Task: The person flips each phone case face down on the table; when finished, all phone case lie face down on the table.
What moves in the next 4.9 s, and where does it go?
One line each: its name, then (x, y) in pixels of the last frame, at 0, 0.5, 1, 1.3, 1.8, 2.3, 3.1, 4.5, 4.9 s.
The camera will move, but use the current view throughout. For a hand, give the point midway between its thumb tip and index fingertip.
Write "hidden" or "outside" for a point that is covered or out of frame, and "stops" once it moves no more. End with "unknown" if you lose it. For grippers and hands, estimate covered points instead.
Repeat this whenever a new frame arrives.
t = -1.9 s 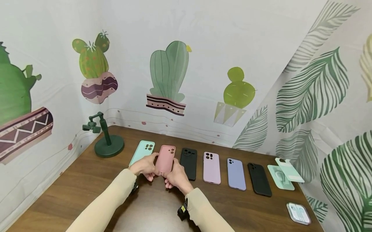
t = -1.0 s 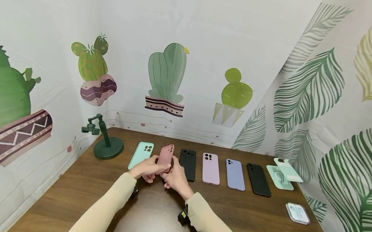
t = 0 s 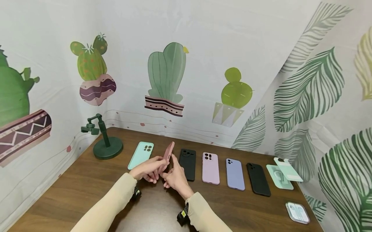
left hand: (167, 163) (164, 164) (162, 164) (163, 155) (161, 154) (158, 155) (158, 165) (153, 165) (141, 168)
right hand: (167, 164) (166, 166) (165, 166) (165, 167) (165, 167) (165, 168) (166, 168) (166, 167) (155, 169)

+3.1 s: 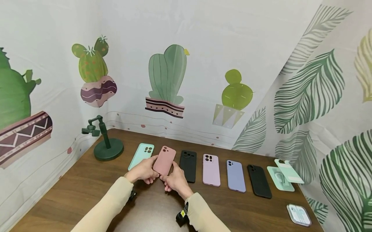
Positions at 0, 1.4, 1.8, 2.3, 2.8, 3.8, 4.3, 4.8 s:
left hand: (159, 166) (154, 166) (142, 170) (131, 165) (133, 163) (135, 164) (134, 165) (139, 162)
right hand: (167, 169) (166, 168) (156, 170) (142, 170) (140, 169) (142, 167) stops

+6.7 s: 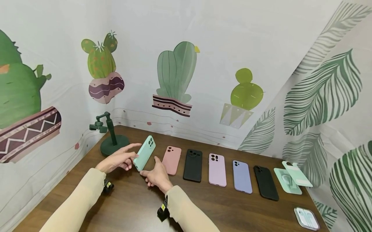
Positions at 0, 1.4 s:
left hand: (139, 151) (136, 162)

